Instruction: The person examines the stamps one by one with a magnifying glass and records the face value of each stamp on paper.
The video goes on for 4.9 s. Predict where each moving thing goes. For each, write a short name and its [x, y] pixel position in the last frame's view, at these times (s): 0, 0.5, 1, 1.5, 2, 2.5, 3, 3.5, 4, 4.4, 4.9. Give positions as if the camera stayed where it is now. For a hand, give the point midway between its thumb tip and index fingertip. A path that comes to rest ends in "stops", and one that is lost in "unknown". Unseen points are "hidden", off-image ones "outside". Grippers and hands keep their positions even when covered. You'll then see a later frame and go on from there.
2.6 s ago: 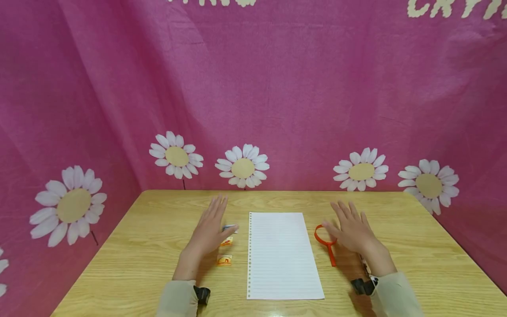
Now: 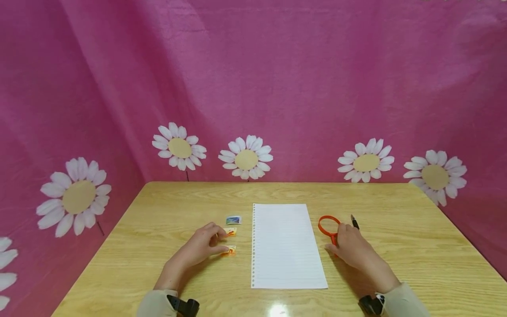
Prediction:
orange magnifying glass: [332, 232] [332, 232] [332, 232] [333, 233] [332, 232] [332, 232] [332, 231] [327, 228] [324, 228] [322, 229] [319, 230]

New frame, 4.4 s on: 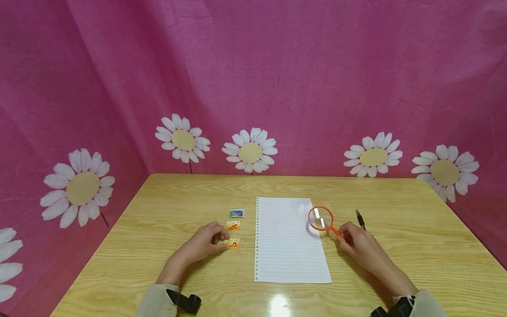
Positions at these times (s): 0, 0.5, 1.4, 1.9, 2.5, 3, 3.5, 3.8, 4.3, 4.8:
orange magnifying glass: [326, 224] [323, 225] [308, 229] [295, 233] [282, 237] [274, 238] [266, 241] [261, 241] [255, 243] [249, 244]
right hand: [338, 233] [334, 235] [322, 236] [310, 240] [298, 242] [290, 243] [283, 244] [279, 245] [273, 246] [267, 246]

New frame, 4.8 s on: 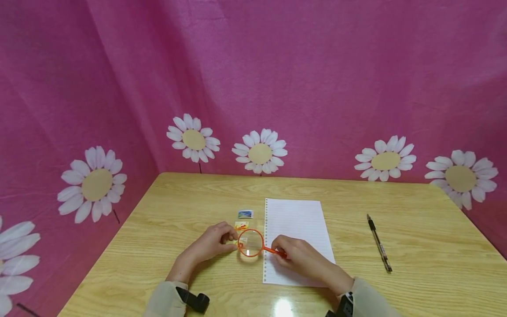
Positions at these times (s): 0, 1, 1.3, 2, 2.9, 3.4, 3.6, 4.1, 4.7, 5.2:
orange magnifying glass: [257, 246] [255, 247] [255, 246] [256, 246] [260, 246] [267, 243] [270, 243] [276, 242] [284, 242] [293, 242]
right hand: [276, 248] [274, 249] [274, 249] [274, 249] [278, 249] [285, 248] [287, 247] [293, 247] [301, 247] [309, 247]

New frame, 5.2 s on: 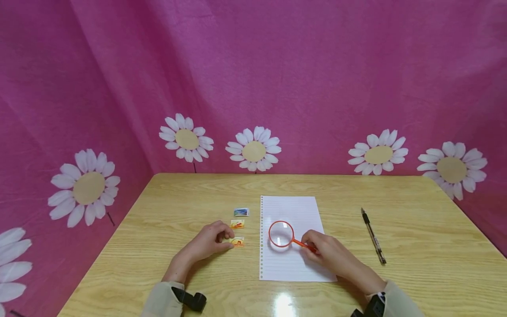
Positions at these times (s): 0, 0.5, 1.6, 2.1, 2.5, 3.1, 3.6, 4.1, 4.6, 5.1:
orange magnifying glass: [288, 238] [295, 237] [309, 235] [313, 234] [318, 234] [325, 232] [332, 229] [336, 227] [341, 224] [342, 221]
right hand: [304, 243] [310, 243] [324, 242] [328, 242] [333, 241] [340, 240] [344, 240] [348, 236] [351, 233] [351, 230]

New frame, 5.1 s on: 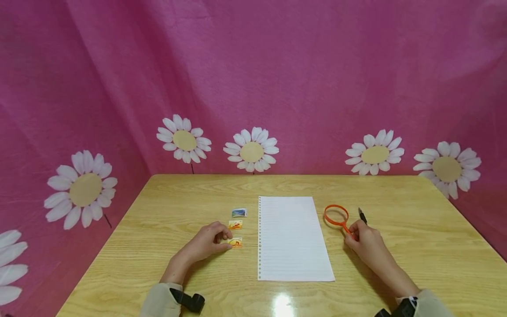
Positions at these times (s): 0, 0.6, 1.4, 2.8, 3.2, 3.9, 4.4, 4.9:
left hand: [235, 239] [236, 240] [235, 240] [244, 242] [252, 248] [261, 259] [265, 265] [265, 264]
right hand: [348, 230] [347, 232] [345, 236] [357, 220] [358, 215] stops

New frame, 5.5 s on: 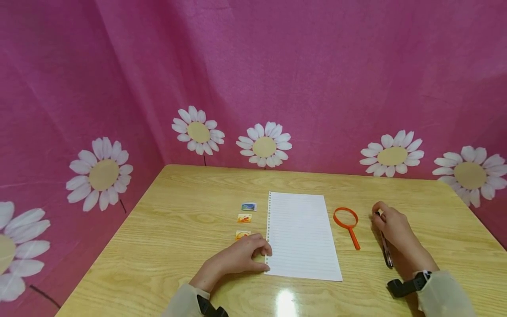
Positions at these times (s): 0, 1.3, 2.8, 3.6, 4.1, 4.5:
black pen: [384, 239] [372, 233] [410, 214] [391, 217] [372, 216] [354, 215]
right hand: [370, 211] [377, 213] [374, 213] [358, 216] [342, 216] [327, 217]

